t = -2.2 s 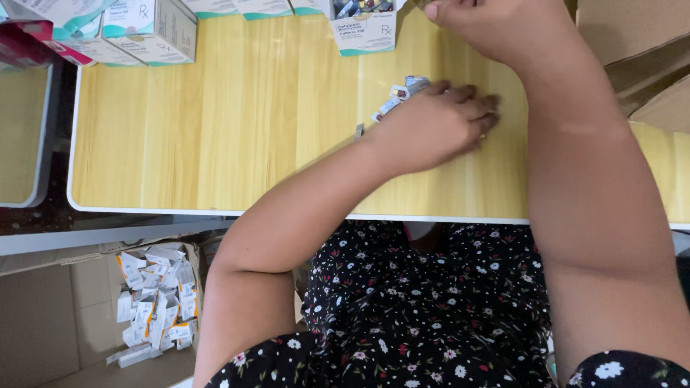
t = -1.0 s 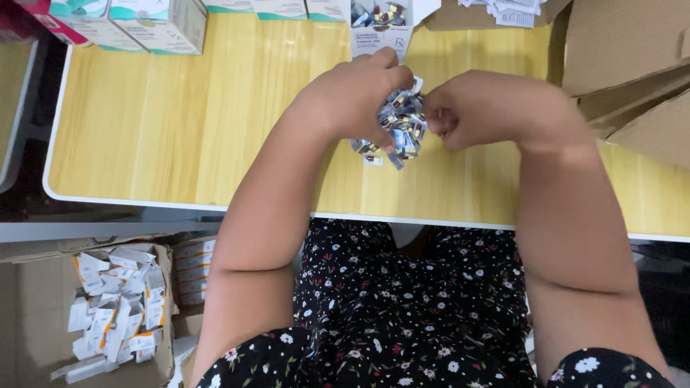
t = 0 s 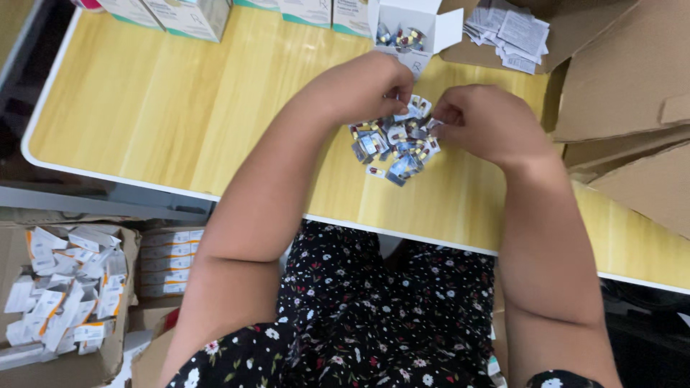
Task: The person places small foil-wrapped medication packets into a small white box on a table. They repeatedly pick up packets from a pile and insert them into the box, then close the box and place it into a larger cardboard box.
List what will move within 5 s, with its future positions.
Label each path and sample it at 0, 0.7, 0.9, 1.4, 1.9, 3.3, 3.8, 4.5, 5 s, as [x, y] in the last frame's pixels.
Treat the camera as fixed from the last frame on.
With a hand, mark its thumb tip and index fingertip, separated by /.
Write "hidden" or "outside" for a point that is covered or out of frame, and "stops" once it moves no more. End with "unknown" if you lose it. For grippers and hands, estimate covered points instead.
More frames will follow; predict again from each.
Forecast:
left hand: [400, 114]/[399, 103] [411, 15]/[409, 8] [403, 8]/outside [391, 27]/[400, 9] [377, 100]/[389, 83] [381, 101]/[380, 93] [364, 111]/[362, 96] [369, 110]/[373, 100] [394, 50]/[388, 46]
right hand: [438, 134]/[442, 117] [450, 117]/[449, 107] [446, 80]/[449, 79] [438, 24]/[439, 11] [426, 95]/[411, 77] [420, 88]/[407, 77] [430, 95]/[428, 83] [416, 62]/[416, 44] [416, 102]/[409, 98]

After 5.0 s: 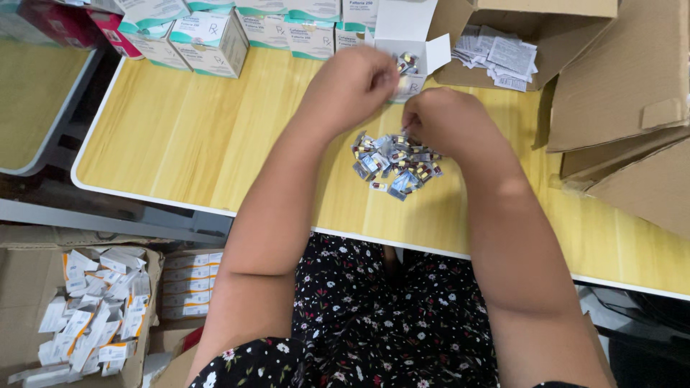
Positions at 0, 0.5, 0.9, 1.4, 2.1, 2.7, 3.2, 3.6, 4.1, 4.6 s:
left hand: [393, 84]/[387, 80] [392, 99]/[394, 91] [367, 157]/[372, 132] [383, 152]/[392, 132] [394, 67]/[397, 49] [382, 138]/[376, 129] [401, 63]/[397, 50] [378, 152]/[390, 131] [399, 106]/[407, 92] [394, 76]/[388, 72]
right hand: [415, 128]/[409, 124] [424, 76]/[421, 64] [408, 142]/[400, 130] [428, 66]/[445, 50] [413, 146]/[406, 133] [426, 69]/[439, 55] [411, 138]/[425, 127] [422, 70]/[432, 61] [420, 136]/[429, 121] [427, 75]/[431, 58]

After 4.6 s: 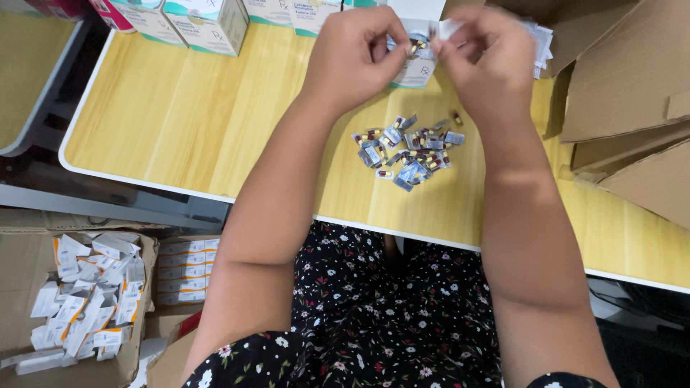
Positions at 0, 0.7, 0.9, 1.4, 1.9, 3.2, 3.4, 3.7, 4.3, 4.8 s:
left hand: [405, 52]/[398, 48] [373, 138]/[372, 122] [373, 131]/[373, 122] [372, 127]/[373, 119] [384, 139]/[389, 126] [368, 134]/[363, 117] [367, 136]/[366, 118] [372, 134]/[372, 120] [402, 29]/[403, 4] [388, 137]/[402, 123]
right hand: [441, 52]/[446, 33] [429, 118]/[424, 113] [434, 56]/[441, 39] [411, 125]/[399, 118] [444, 40]/[456, 22] [463, 119]/[469, 108] [450, 113]/[454, 105] [424, 94]/[431, 94] [445, 92]/[448, 86] [429, 107]/[436, 102]

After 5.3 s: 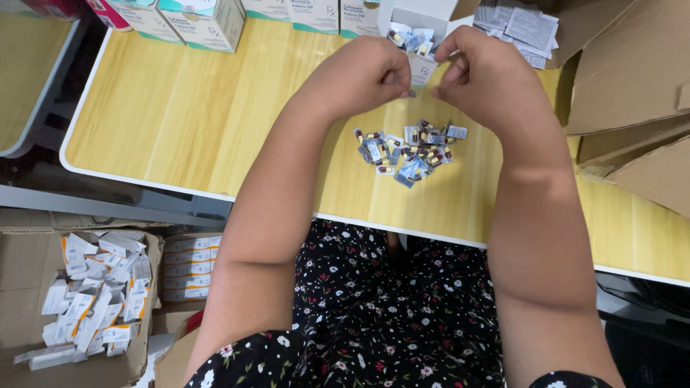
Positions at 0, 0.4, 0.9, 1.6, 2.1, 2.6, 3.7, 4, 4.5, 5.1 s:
foil capsule packet: [359, 136] [359, 136] [359, 136] [359, 136] [359, 136] [359, 136] [359, 136] [359, 136] [360, 133] [385, 104]
left hand: [397, 94]/[396, 90] [402, 29]/[400, 24] [395, 73]/[405, 64] [380, 150]/[380, 127] [390, 150]/[389, 134] [392, 127]/[390, 119] [356, 126]/[363, 99] [348, 156]/[363, 115] [351, 142]/[358, 123] [375, 101]/[378, 95]
right hand: [438, 91]/[444, 59] [424, 63]/[433, 38] [436, 101]/[430, 82] [426, 117]/[422, 102] [423, 109]/[419, 102] [428, 76]/[432, 70] [398, 104]/[399, 91] [424, 57]/[424, 42] [390, 126]/[385, 116] [431, 46]/[450, 44]

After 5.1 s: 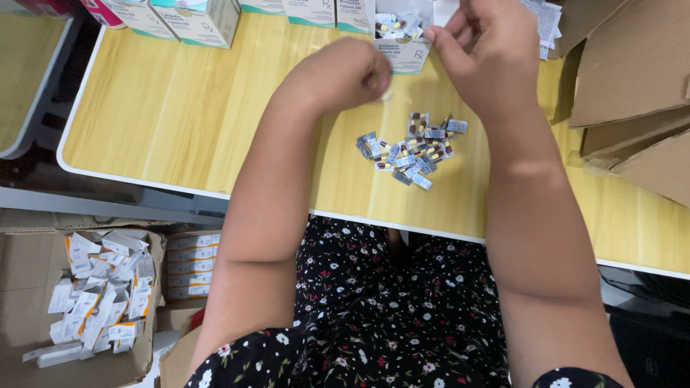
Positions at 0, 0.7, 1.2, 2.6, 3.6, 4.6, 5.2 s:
bunch of foil capsule packets: [412, 151] [412, 151] [412, 151] [412, 151] [412, 151] [412, 151] [416, 169]
left hand: [375, 93]/[378, 87] [385, 103]/[390, 96] [394, 130]/[404, 122] [367, 142]/[368, 129] [382, 113]/[379, 96] [390, 10]/[365, 27] [456, 174]/[475, 132]
right hand: [433, 36]/[452, 33] [424, 110]/[418, 101] [442, 34]/[455, 27] [424, 32]/[445, 27] [443, 23]/[448, 25] [413, 61]/[421, 57] [453, 37]/[457, 33]

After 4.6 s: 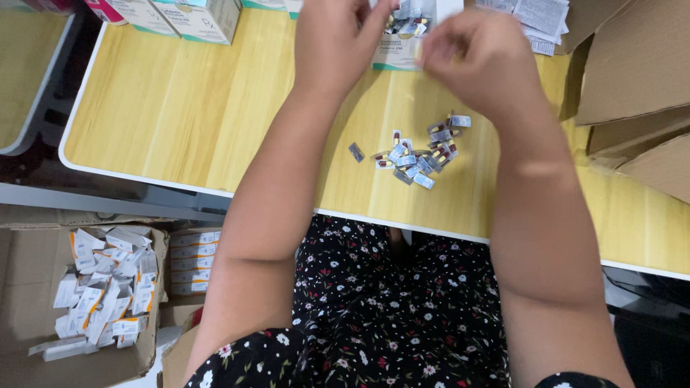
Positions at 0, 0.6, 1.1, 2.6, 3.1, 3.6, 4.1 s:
bunch of foil capsule packets: [419, 153] [419, 166] [398, 151] stops
foil capsule packet: hidden hidden hidden [380, 90] [377, 89] [418, 15] hidden
left hand: [393, 2]/[367, 19] [460, 171]/[480, 128] [392, 117]/[408, 104] [370, 55]/[366, 46] [351, 125]/[345, 103] [349, 124]/[349, 106] [393, 24]/[382, 26]
right hand: [416, 55]/[425, 51] [458, 29]/[462, 25] [448, 71]/[441, 60] [426, 90]/[419, 84] [381, 90]/[384, 75] [417, 32]/[431, 21] [413, 103]/[409, 91]

